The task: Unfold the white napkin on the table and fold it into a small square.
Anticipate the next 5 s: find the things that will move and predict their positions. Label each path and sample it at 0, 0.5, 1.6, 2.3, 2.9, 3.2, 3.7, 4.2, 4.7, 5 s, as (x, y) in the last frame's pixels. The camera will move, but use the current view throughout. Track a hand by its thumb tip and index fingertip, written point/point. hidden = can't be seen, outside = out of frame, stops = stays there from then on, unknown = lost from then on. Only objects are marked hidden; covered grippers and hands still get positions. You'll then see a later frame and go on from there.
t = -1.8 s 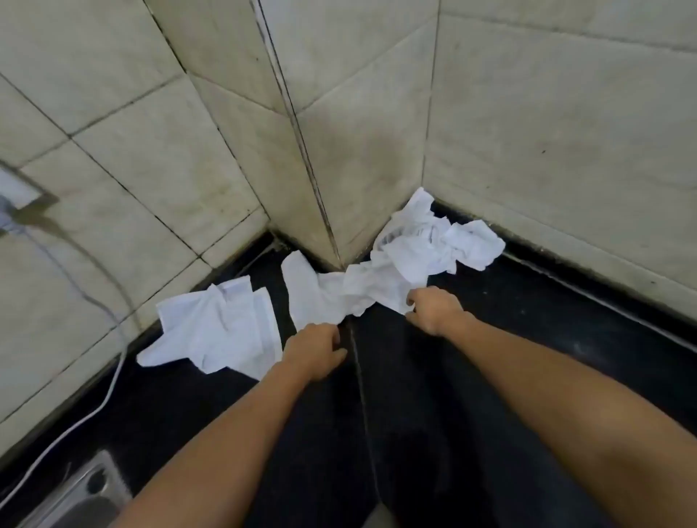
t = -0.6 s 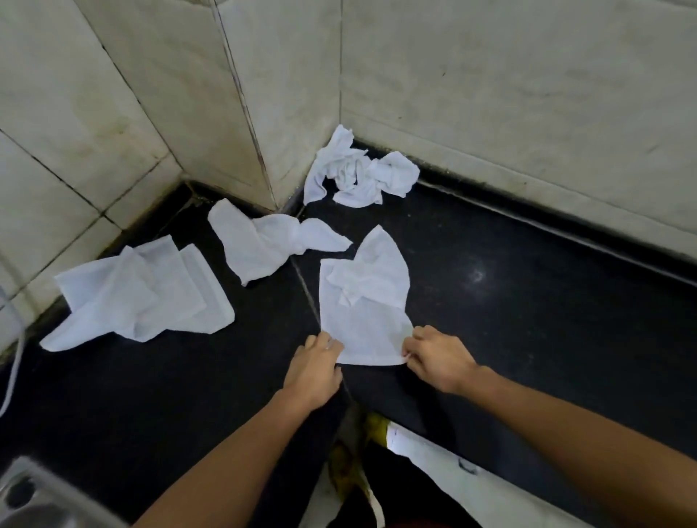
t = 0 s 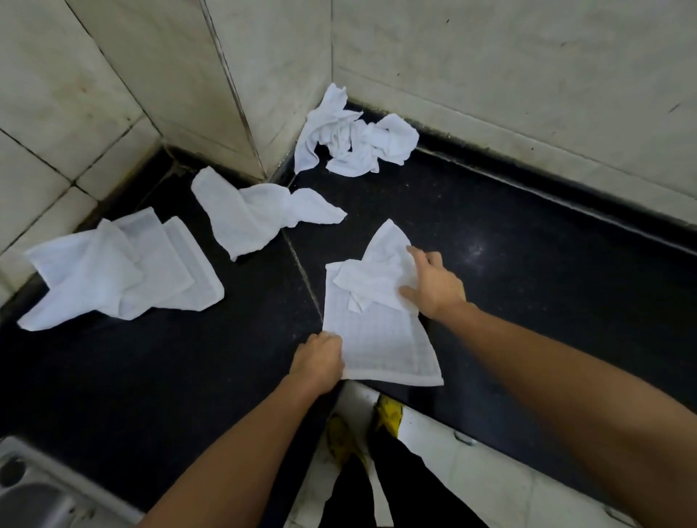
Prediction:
white checked napkin: (379, 332) (376, 320) (388, 309) (389, 309) (386, 340) (389, 336) (384, 311) stops
crumpled white napkin: (378, 269) (331, 178) (320, 175) stops
left hand: (338, 353)/(337, 352) (334, 353)/(335, 351) (341, 304)/(346, 282) (363, 383)/(363, 375) (343, 410)/(349, 402) (336, 380)/(341, 380) (328, 283)/(332, 282) (336, 279)/(333, 272) (348, 323)/(347, 324) (349, 324)/(351, 295)
right hand: (405, 287)/(410, 255) (352, 166)/(347, 160) (418, 263)/(428, 266) (424, 386)/(424, 364) (418, 421)/(428, 400) (438, 383)/(440, 382) (428, 295)/(432, 293) (434, 285)/(441, 277) (431, 329)/(434, 333) (427, 310)/(441, 299)

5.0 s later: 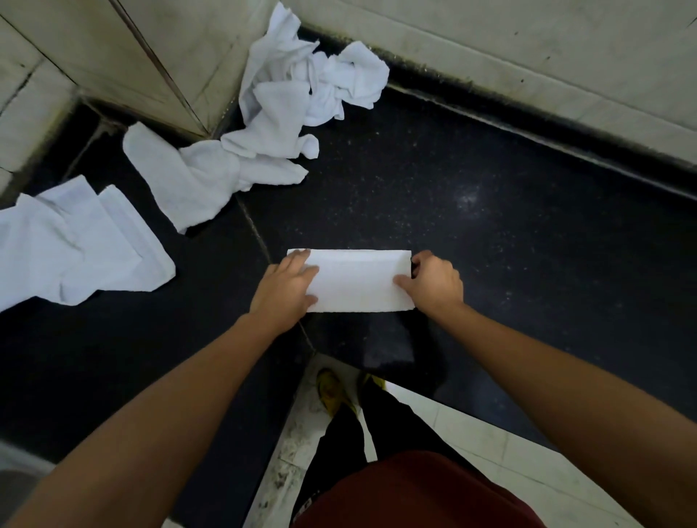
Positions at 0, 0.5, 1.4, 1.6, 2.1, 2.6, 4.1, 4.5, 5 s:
white checked napkin: (353, 281) (343, 280) (304, 283) (312, 276) (317, 277) (313, 285) outside outside outside
left hand: (314, 296)/(315, 264) (299, 288)/(292, 260) (287, 298)/(289, 274) (296, 299)/(299, 271) (296, 306)/(301, 271) (284, 297)/(271, 263) outside outside outside
right hand: (397, 277)/(415, 263) (382, 263)/(390, 268) (326, 252)/(329, 260) (333, 253)/(335, 259) (350, 313)/(350, 314) (322, 267)/(329, 259) outside outside unknown

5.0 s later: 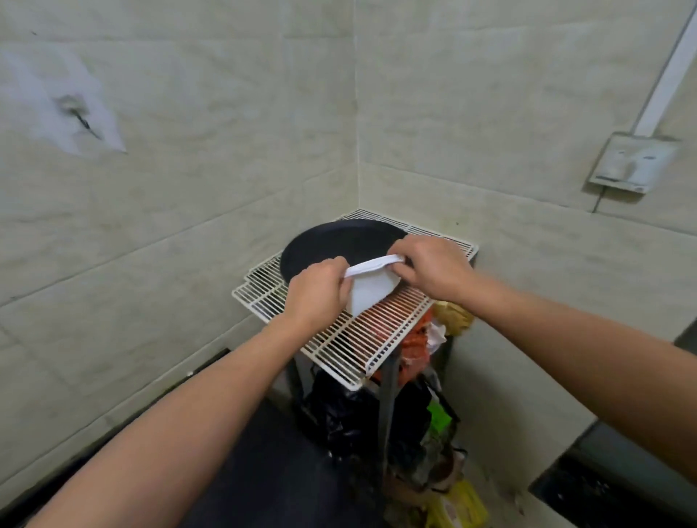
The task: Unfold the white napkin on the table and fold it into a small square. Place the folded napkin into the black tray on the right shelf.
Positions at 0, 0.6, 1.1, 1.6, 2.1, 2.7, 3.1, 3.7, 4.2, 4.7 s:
white checked napkin: (371, 284) (333, 236) (320, 235) (319, 238) (340, 236) hidden hidden hidden hidden hidden
left hand: (350, 273)/(345, 275) (304, 242)/(303, 243) (301, 248)/(294, 241) (297, 260)/(287, 256) (154, 436)/(143, 447) unknown
right hand: (388, 258)/(387, 257) (325, 228)/(330, 232) (312, 235)/(305, 226) (321, 231)/(312, 226) (213, 352)/(203, 348) outside unknown

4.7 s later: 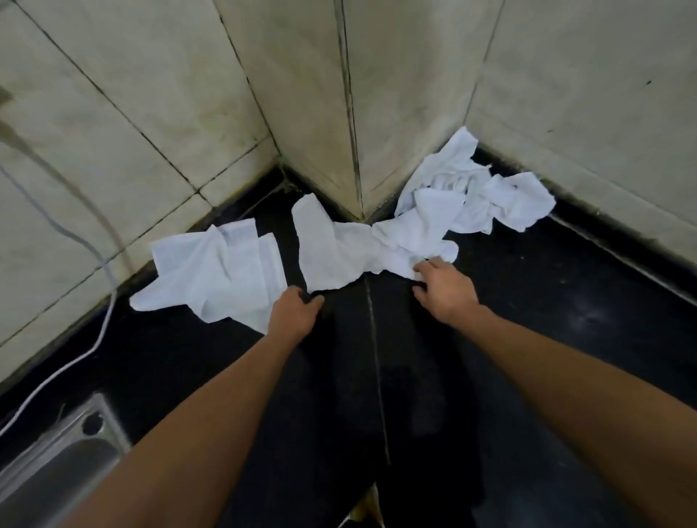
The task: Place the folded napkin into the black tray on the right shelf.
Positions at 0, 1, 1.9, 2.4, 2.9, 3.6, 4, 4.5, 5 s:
white checked napkin: (330, 247) (339, 343) (350, 390) (350, 401) (349, 398) (345, 378) (346, 409) (341, 421) (341, 394)
twisted white napkin: (400, 261) (418, 321) (411, 322) (452, 299) (470, 301) stops
left hand: (321, 296)/(306, 298) (306, 431)/(289, 435) (288, 383)/(284, 376) (313, 353)/(309, 347) (309, 354)/(299, 352) (333, 472)/(321, 448) outside/(320, 498) (329, 526)/(321, 520) (270, 401)/(275, 397)
right hand: (416, 288)/(418, 270) (399, 346)/(405, 328) (387, 339)/(392, 307) (458, 299)/(455, 277) (370, 329)/(374, 322) (376, 469)/(375, 434) (404, 497)/(406, 495) (404, 485)/(403, 480) (371, 367)/(377, 362)

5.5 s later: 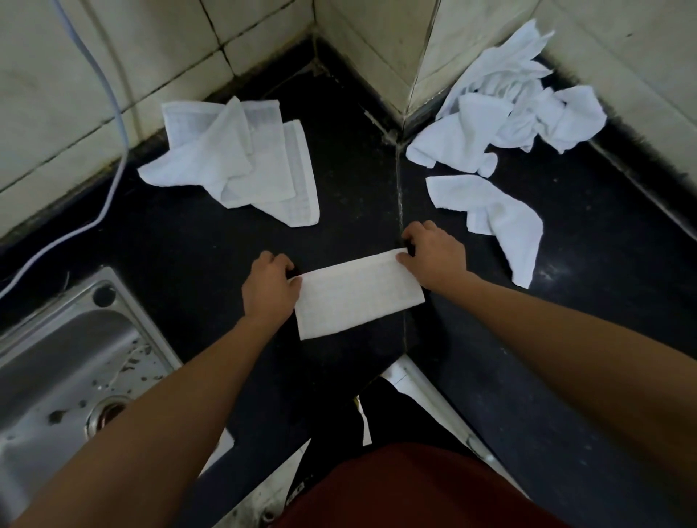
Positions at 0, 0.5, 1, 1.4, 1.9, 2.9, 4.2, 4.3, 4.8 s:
white checked napkin: (357, 294) (354, 291) (358, 293) (357, 292) (321, 305) (320, 303) (500, 297) (571, 328) outside
left hand: (297, 277)/(290, 270) (315, 334)/(308, 336) (309, 325)/(308, 293) (286, 324)/(280, 305) (257, 334)/(252, 317) (305, 337)/(298, 296) (413, 261)/(413, 246) (492, 281)/(489, 265) outside
right hand: (400, 253)/(406, 240) (407, 309)/(412, 309) (394, 268)/(405, 266) (391, 268)/(401, 260) (301, 299)/(311, 279) (341, 299)/(339, 287) (540, 309)/(543, 303) (607, 352)/(615, 347) outside

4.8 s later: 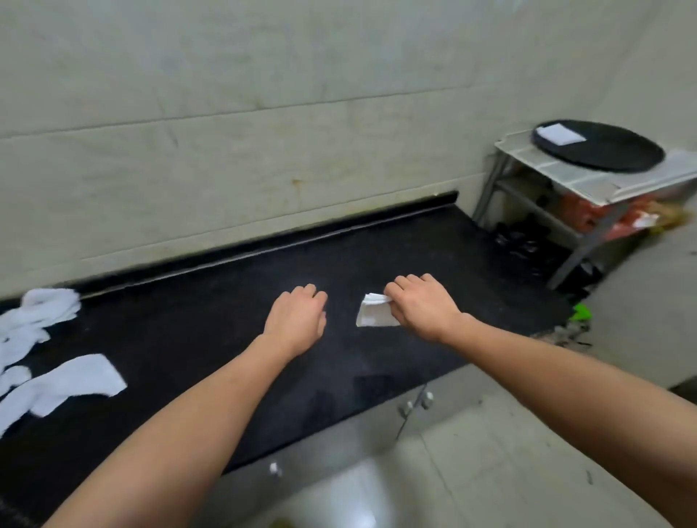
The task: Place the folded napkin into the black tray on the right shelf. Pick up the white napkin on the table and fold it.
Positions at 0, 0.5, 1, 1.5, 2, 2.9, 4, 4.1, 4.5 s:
white checked napkin: (377, 311) (590, 275) outside outside (670, 147) (630, 141) (682, 139) (682, 139) hidden
left hand: (325, 308)/(320, 302) (526, 255)/(519, 252) (624, 192)/(616, 190) (636, 161)/(627, 158) (603, 153)/(594, 150) (587, 153)/(576, 155) (575, 216)/(563, 218) (569, 241)/(559, 246) (534, 384)/(518, 390)
right hand: (404, 315)/(404, 305) (617, 271)/(621, 273) outside outside (645, 133)/(639, 138) (619, 151)/(605, 142) (606, 176)/(589, 173) (598, 197)/(580, 196) (530, 300)/(507, 296)

